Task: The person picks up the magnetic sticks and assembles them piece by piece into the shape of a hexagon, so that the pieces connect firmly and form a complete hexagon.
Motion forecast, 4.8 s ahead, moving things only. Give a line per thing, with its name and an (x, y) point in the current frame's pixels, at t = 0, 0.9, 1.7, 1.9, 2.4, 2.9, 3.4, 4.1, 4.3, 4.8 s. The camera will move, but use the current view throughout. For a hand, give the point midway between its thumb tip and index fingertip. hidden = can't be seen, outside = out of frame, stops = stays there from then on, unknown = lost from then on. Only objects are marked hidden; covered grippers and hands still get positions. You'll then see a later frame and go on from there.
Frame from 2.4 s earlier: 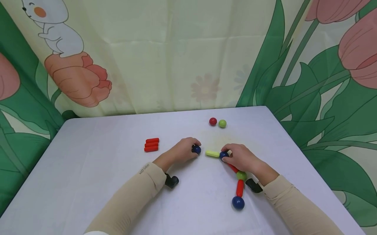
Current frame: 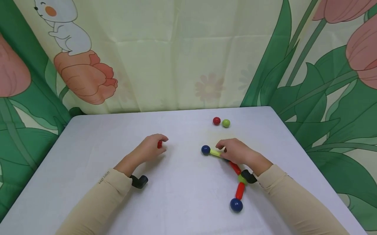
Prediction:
chain of magnetic sticks and balls: (236, 170) (240, 173) (241, 174) stops
blue magnetic ball: (206, 150) (212, 150) (214, 151) (214, 151) (214, 151) (214, 151) (214, 151) (214, 151) (214, 151) (217, 151)
red magnetic stick: hidden (158, 148) (186, 145) (193, 146) (200, 148) (202, 148) (203, 149) (204, 150) stops
left hand: (168, 146) (159, 149) (188, 147) (195, 147) (202, 148) (204, 149) (204, 148) (204, 151) (204, 151) (206, 149)
right hand: (221, 153) (228, 157) stops

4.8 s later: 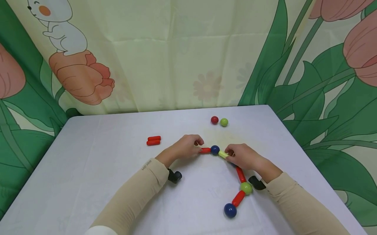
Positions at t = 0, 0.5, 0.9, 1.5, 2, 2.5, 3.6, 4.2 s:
chain of magnetic sticks and balls: (241, 175) (244, 176) (247, 177) stops
red magnetic ball: (214, 120) (214, 120) (214, 120) (215, 121) (204, 126) (198, 136) (199, 149) (201, 149)
left hand: (204, 148) (208, 128) (214, 119) (220, 123) (208, 127) (204, 139) (204, 151) (205, 151)
right hand: (228, 157) (231, 158) (235, 159) stops

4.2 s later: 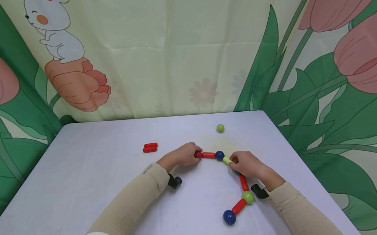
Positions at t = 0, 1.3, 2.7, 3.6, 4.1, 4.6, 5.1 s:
chain of magnetic sticks and balls: (244, 183) (244, 184) (246, 187) (249, 190) (250, 191) (247, 195) (247, 198)
blue magnetic ball: (220, 155) (221, 156) hidden (228, 159) (229, 160) (231, 162) (231, 164)
red magnetic stick: (209, 155) (210, 156) (209, 156) (217, 157) (217, 158) (220, 158) (220, 159)
red magnetic ball: (198, 155) (198, 155) (200, 155) (206, 154) (206, 156) (208, 154) (209, 155)
left hand: (203, 157) (202, 157) (202, 157) (199, 154) (181, 156) (163, 151) (151, 150)
right hand: (232, 165) (223, 155) (214, 158) (228, 160) (228, 162) (230, 163) (227, 160)

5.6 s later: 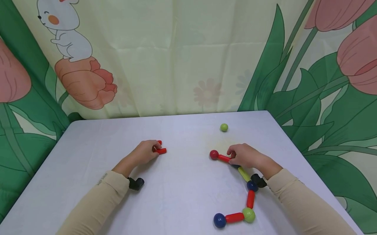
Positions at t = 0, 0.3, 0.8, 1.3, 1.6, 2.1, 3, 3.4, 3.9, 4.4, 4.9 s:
chain of magnetic sticks and balls: (251, 199) (251, 201) (251, 201) (251, 202) (251, 202) (252, 202) (252, 203) (255, 205) (256, 208) stops
blue magnetic ball: (236, 165) (236, 167) (236, 167) (237, 167) (237, 168) (238, 168) (239, 167) (244, 168) stops
red magnetic stick: (224, 159) (225, 160) (225, 159) (225, 159) (225, 160) (226, 160) (229, 159) (232, 160) (235, 161) stops
red magnetic ball: (214, 155) (215, 156) (215, 156) (215, 156) (215, 156) (215, 156) (219, 155) (223, 155) stops
red magnetic stick: (161, 151) (175, 153) (194, 152) (201, 154) (202, 154) (204, 155) (209, 153) (212, 153) stops
left hand: (160, 153) (175, 155) (195, 154) (201, 155) (203, 155) (205, 156) (208, 154) (207, 153) (211, 134) (223, 126) (228, 131)
right hand: (231, 161) (230, 162) (230, 163) (230, 163) (230, 163) (231, 163) (233, 162) (236, 163) stops

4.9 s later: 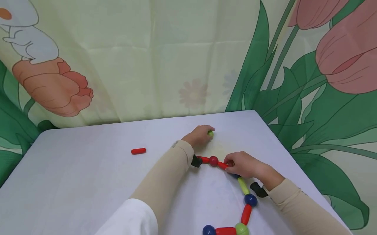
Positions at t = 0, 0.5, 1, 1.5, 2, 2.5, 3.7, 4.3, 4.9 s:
green magnetic ball: (210, 134) (193, 136) (185, 152) (186, 158) stops
red magnetic stick: (138, 151) (138, 151) (138, 151) (138, 151) (138, 151) (138, 151) (149, 156) (168, 159) (178, 159)
left hand: (215, 134) (196, 137) (190, 152) (190, 157) (192, 159) (183, 158) (150, 155) (168, 160) (178, 161)

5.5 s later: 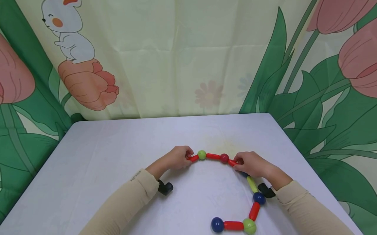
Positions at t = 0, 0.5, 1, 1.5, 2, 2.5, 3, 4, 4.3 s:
chain of magnetic sticks and balls: (254, 211) (253, 209) (253, 209) (253, 209) (253, 208) (252, 210) (254, 206) (254, 198) (253, 197)
green magnetic ball: (201, 155) (201, 156) (201, 157) (200, 160) (201, 161) (201, 162) (202, 160) (204, 163) (203, 164)
red magnetic stick: (193, 159) (194, 162) (195, 162) (195, 167) (195, 172) (194, 172) (195, 172) (200, 175) (200, 177)
left hand: (194, 160) (195, 163) (196, 164) (196, 168) (198, 167) (203, 160) (206, 162) (209, 164) (208, 166)
right hand: (236, 168) (235, 165) (238, 167) (237, 168) (236, 169) (228, 192) (222, 220) (216, 210) (213, 206)

